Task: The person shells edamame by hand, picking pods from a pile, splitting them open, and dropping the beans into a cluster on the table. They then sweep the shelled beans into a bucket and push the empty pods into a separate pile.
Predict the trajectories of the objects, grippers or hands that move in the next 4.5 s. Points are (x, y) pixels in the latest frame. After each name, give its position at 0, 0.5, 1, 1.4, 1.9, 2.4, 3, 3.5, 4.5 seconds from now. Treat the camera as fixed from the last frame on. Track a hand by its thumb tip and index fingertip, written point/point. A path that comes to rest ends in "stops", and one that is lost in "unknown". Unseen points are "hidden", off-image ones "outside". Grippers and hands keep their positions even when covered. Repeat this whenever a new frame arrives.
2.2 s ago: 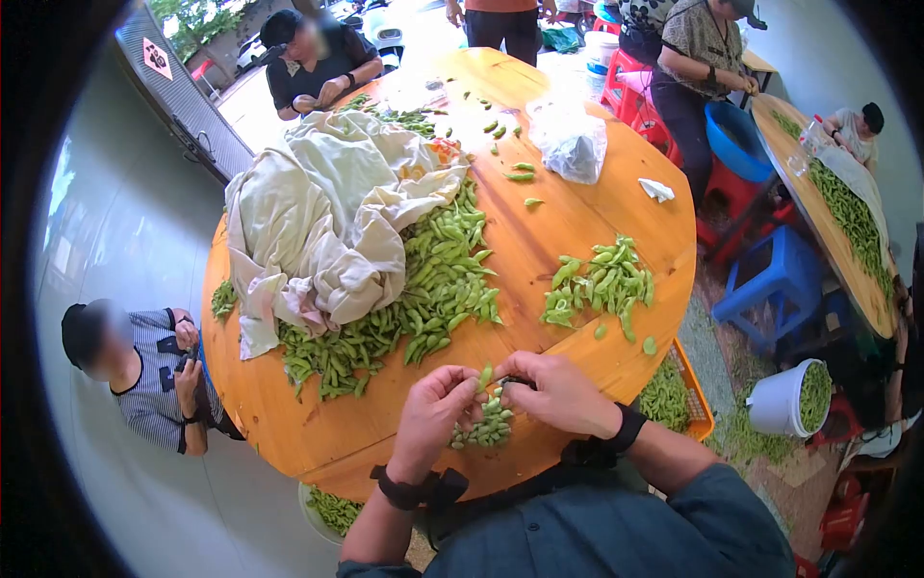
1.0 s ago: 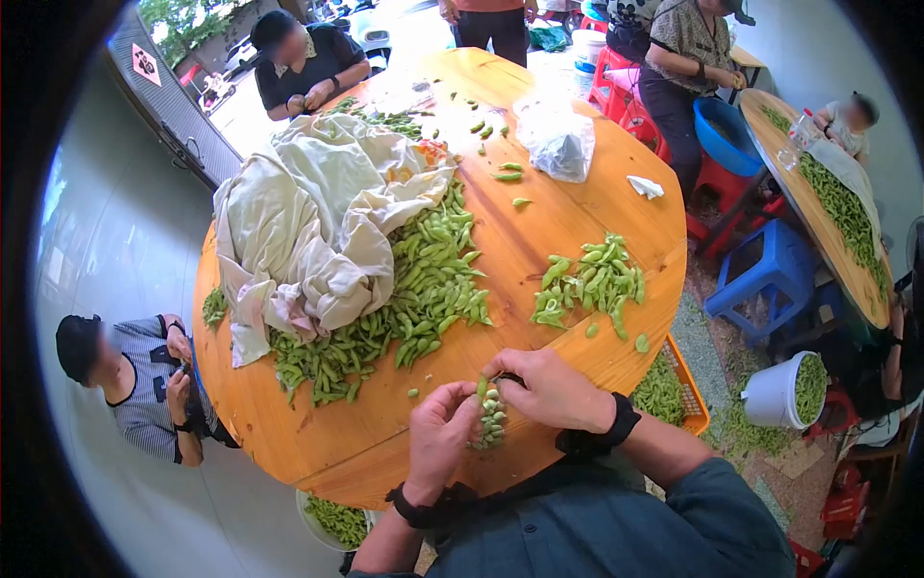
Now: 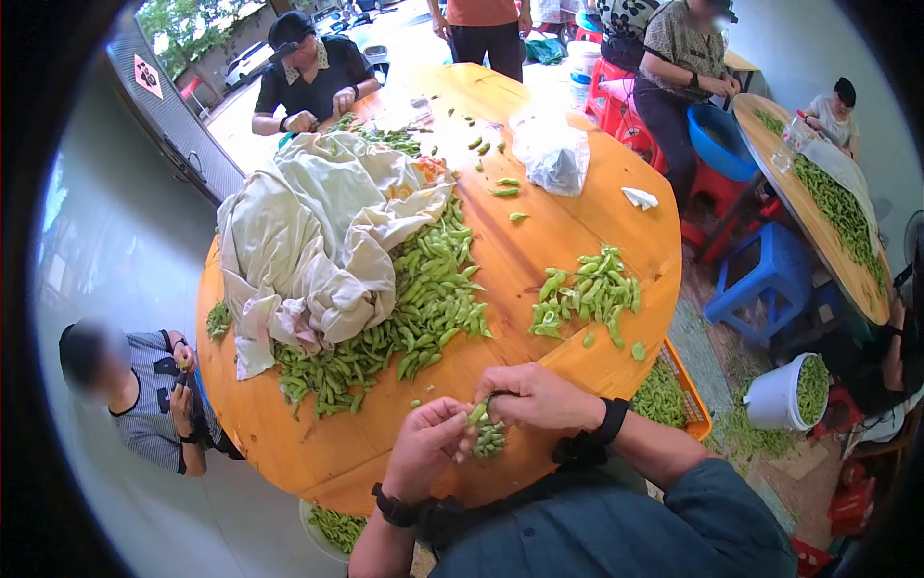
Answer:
green edamame pod: (478, 412) (469, 396) (459, 396) (471, 398) (474, 394) (479, 398) (478, 400) (473, 402) (464, 403)
left hand: (463, 412)/(469, 413) (461, 402)/(464, 396) (449, 389)/(455, 391) (466, 403)/(467, 396) (472, 405)/(470, 398) (480, 411)/(472, 407) (480, 413)/(473, 413) (462, 405)/(463, 407) (461, 410)/(467, 391)
right hand: (493, 407)/(483, 404) (489, 393)/(483, 385) (490, 402)/(483, 392) (490, 401)/(483, 390) (493, 400)/(486, 393) (492, 401)/(487, 392) (490, 398)/(482, 393) (485, 400)/(485, 399) (475, 409)/(473, 399)

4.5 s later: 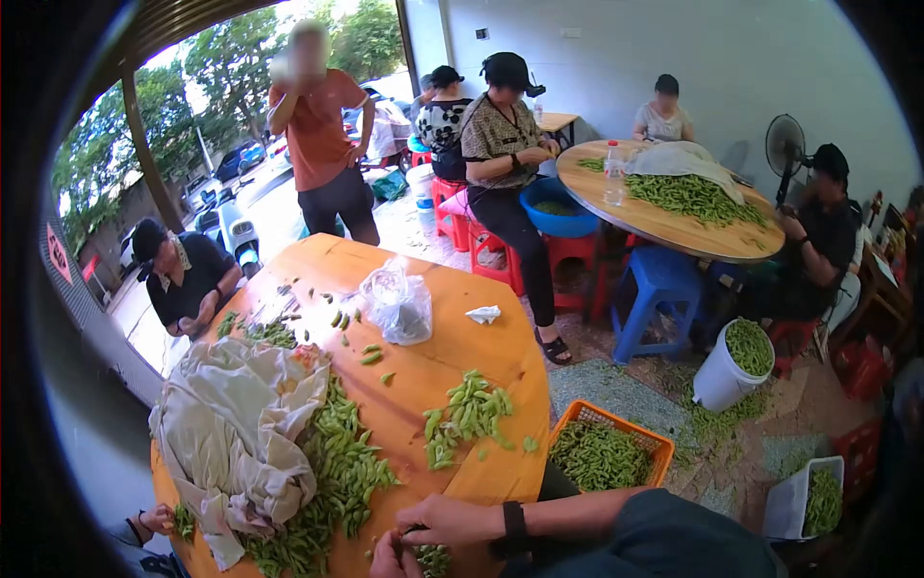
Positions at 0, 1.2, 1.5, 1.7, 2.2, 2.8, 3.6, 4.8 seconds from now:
green edamame pod: hidden hidden hidden hidden hidden hidden (346, 518) (412, 541)
left hand: (398, 545)/(395, 529) (400, 537)/(412, 538) (406, 541)/(408, 534) (407, 542)/(402, 534) (398, 545)/(399, 538) (366, 540)/(362, 531) (373, 528)/(367, 524) (409, 545)/(405, 546)
right hand: (405, 540)/(404, 534) (405, 540)/(414, 530) (407, 534)/(417, 525) (410, 534)/(410, 525) (410, 527)/(409, 522) (427, 497)/(414, 485) (428, 512)/(416, 508) (420, 536)/(420, 532)

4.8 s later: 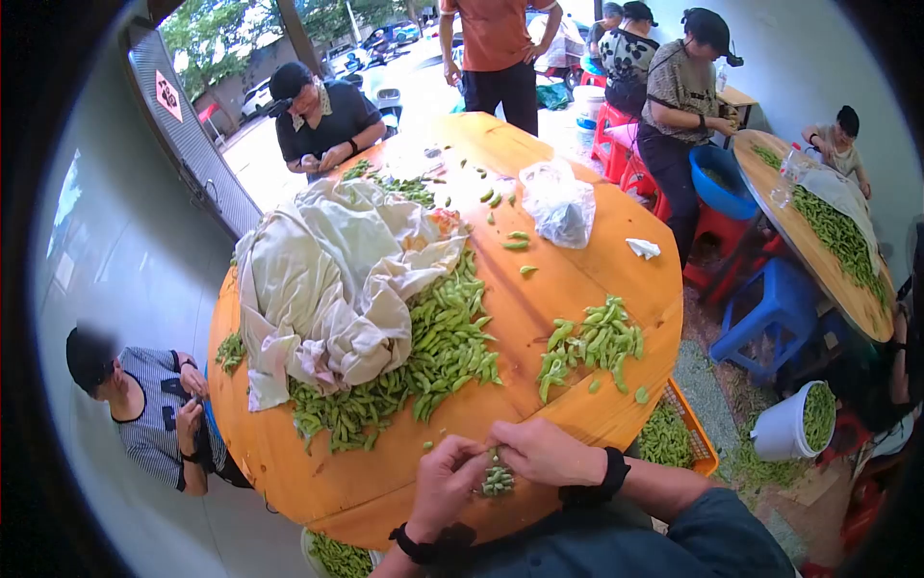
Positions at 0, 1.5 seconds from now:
left hand: (484, 455)/(479, 454) (479, 436)/(483, 435)

